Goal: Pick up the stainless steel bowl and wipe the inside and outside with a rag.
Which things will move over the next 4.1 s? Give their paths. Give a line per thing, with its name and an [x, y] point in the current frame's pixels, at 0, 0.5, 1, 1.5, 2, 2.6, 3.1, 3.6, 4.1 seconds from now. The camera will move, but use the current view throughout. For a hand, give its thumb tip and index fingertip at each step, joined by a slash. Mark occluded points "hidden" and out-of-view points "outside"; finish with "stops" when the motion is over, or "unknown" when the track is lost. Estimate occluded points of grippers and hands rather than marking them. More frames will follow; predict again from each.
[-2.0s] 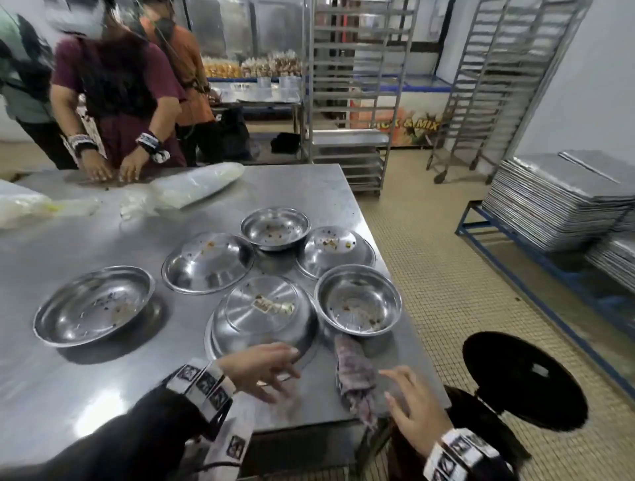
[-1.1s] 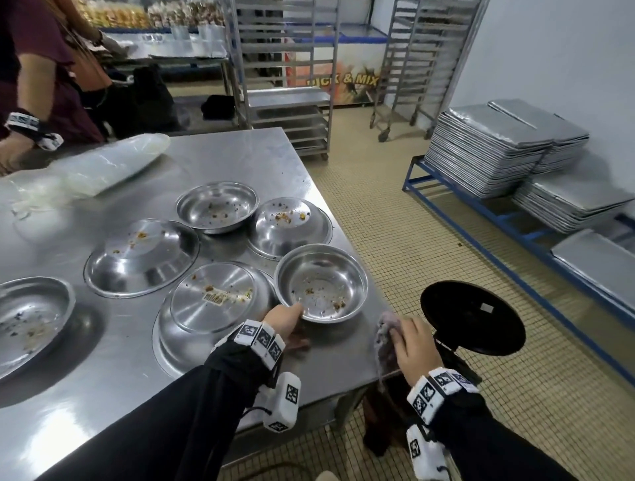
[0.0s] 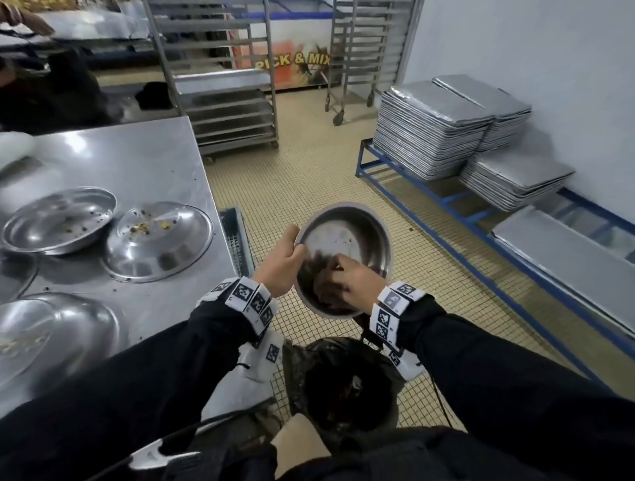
small stainless steel bowl: [342, 260] [356, 237] [361, 242] [360, 235] [338, 236] [354, 242] [344, 230] [343, 224] [337, 215]
grayish purple rag: [323, 280] [345, 223] [356, 283] [337, 223] [344, 274] [342, 228] [335, 276] [318, 270] [326, 262]
left hand: [311, 241]/[313, 242] [320, 227]/[321, 222] [328, 232]/[329, 230] [324, 213]/[323, 216] [309, 214]/[306, 222] [322, 216]/[318, 224] [315, 205]/[309, 214] [306, 205]/[306, 214] [300, 194]/[298, 204]
right hand: [339, 287]/[327, 277] [354, 229]/[348, 214] [359, 272]/[351, 270] [342, 221]/[337, 210] [348, 275]/[340, 271] [351, 221]/[347, 210] [338, 274]/[330, 268] [314, 266]/[305, 256] [326, 264]/[315, 253]

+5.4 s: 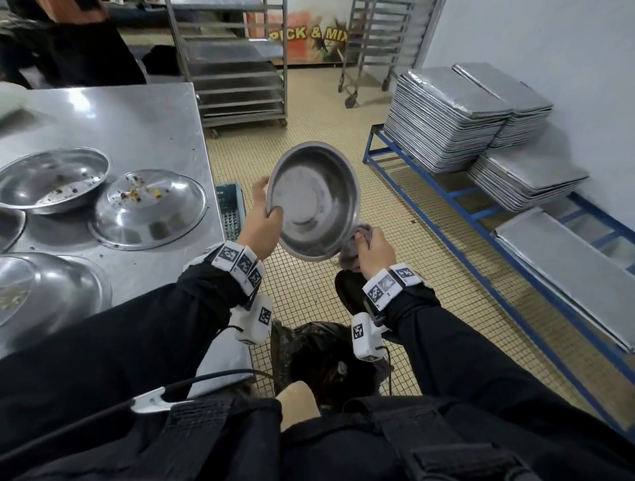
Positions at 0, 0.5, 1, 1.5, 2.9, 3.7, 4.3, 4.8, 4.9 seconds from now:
small stainless steel bowl: [313, 201] [327, 216] [329, 213] [331, 240] [328, 223] [328, 227] [328, 221] [305, 199] [306, 207]
grayish purple rag: [354, 248] [304, 248] [322, 248] [372, 212] [301, 249] [361, 216] [387, 212] [361, 229] [352, 230]
left hand: [279, 202]/[269, 176] [298, 185]/[299, 175] [301, 181]/[304, 174] [300, 200]/[308, 227] [295, 196]/[297, 187] [299, 192]/[300, 186] [310, 208]/[292, 190] [274, 192]/[267, 166] [277, 185]/[278, 174]
right hand: [359, 233]/[361, 236] [301, 256]/[297, 241] [315, 256]/[310, 242] [369, 217]/[379, 199] [295, 252]/[292, 241] [355, 234]/[352, 209] [373, 211]/[380, 218] [361, 216]/[360, 234] [341, 225]/[342, 226]

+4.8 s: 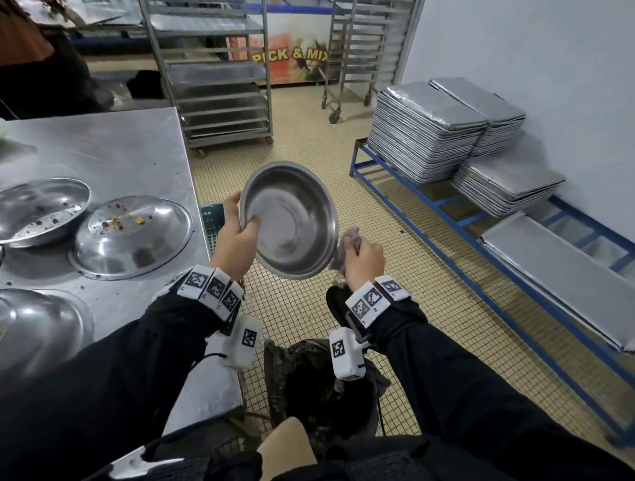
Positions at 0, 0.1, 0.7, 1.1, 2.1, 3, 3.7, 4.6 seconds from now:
small stainless steel bowl: [289, 220] [289, 229] [295, 255] [299, 266] [315, 238] [318, 238] [319, 234] [322, 232]
grayish purple rag: [346, 247] [337, 249] [316, 238] [334, 222] [375, 235] [371, 205] [371, 201] [376, 209]
left hand: [256, 215]/[249, 190] [260, 209]/[260, 197] [260, 221]/[272, 228] [266, 225]/[278, 239] [270, 214]/[288, 215] [275, 207]/[294, 217] [279, 198]/[295, 205] [283, 207]/[287, 187]
right hand: [346, 234]/[346, 251] [326, 244]/[328, 244] [316, 265]/[314, 248] [334, 229]/[336, 217] [369, 234]/[370, 234] [366, 202]/[362, 204] [366, 201]/[363, 200] [372, 210]/[368, 208]

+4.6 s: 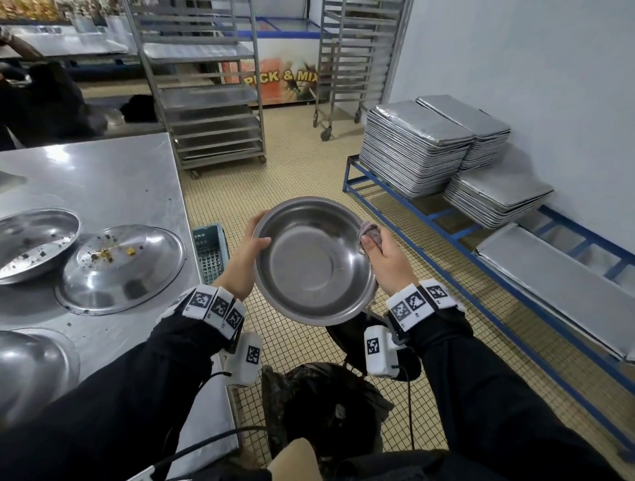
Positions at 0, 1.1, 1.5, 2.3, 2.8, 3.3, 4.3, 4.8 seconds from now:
small stainless steel bowl: [316, 261] [325, 267] [316, 253] [326, 263] [309, 266] [297, 282] [317, 293] [306, 283]
grayish purple rag: [370, 235] [380, 246] [340, 262] [343, 234] [350, 271] [338, 254] [354, 251] [321, 251]
left hand: [275, 238]/[279, 217] [293, 232]/[300, 247] [282, 230]/[295, 236] [290, 231]/[305, 237] [281, 231]/[292, 241] [280, 235]/[283, 257] [298, 257]/[301, 254] [293, 232]/[290, 257]
right hand: [366, 236]/[362, 234] [374, 240]/[371, 238] [322, 282]/[334, 249] [328, 251]/[342, 219] [346, 278]/[355, 257] [340, 262]/[340, 246] [355, 250]/[349, 249] [316, 268]/[317, 240]

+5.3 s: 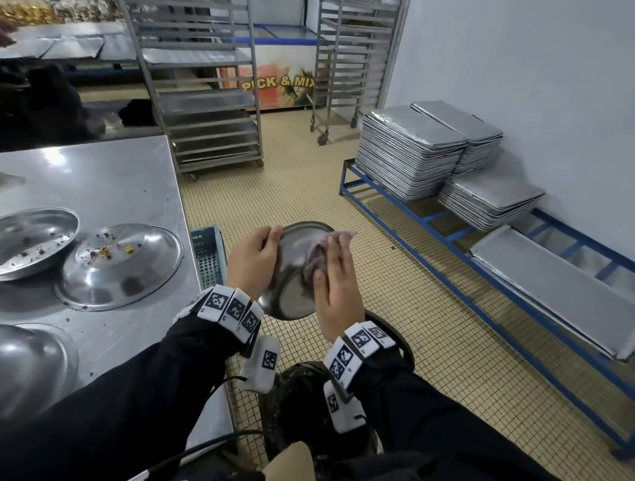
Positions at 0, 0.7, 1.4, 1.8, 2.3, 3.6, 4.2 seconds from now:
small stainless steel bowl: [298, 271] [306, 278] [298, 273] [300, 266] [306, 265] [300, 264] [314, 263]
grayish purple rag: [322, 252] [358, 252] [312, 239] [341, 250] [360, 247] [343, 249] [373, 250]
left hand: [282, 226]/[283, 251] [265, 246]/[272, 246] [286, 229]/[286, 251] [276, 220]/[282, 242] [272, 221]/[276, 244] [275, 219]/[280, 242] [273, 223]/[280, 236]
right hand: [315, 265]/[328, 234] [355, 248]/[350, 251] [305, 266]/[308, 237] [336, 256]/[342, 234] [362, 242]/[354, 238] [337, 255]/[342, 234] [375, 243]/[365, 243]

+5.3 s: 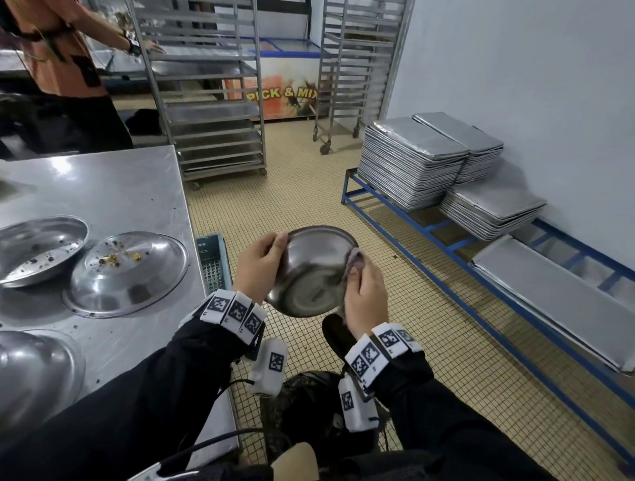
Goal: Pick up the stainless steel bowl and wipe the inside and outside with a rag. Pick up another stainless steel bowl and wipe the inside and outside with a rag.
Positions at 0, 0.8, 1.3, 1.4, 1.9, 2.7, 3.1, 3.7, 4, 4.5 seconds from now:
small stainless steel bowl: [311, 271] [273, 265] [140, 338] [133, 349] [130, 353] [120, 342] stops
grayish purple rag: [352, 264] [330, 292] [202, 302] [194, 308] [190, 297] [77, 219] [77, 203] [76, 175] [170, 177] [347, 266]
shallow stainless steel bowl: [36, 251] [36, 251] [36, 251] [36, 251] [36, 251] [40, 251] [53, 257] [17, 189] [100, 178] [286, 248]
left hand: [286, 233]/[290, 254] [241, 272]/[219, 251] [88, 382]/[59, 359] [81, 394]/[51, 374] [61, 372]/[39, 366] outside outside outside [33, 196]/[23, 181] [254, 241]/[252, 233]
right hand: [354, 266]/[357, 253] [318, 277]/[318, 269] [187, 319]/[186, 304] [174, 331]/[176, 309] [175, 304]/[179, 279] [74, 224]/[79, 233] [76, 240]/[90, 234] [71, 179]/[76, 179] [158, 179]/[162, 180] [335, 251]/[340, 248]

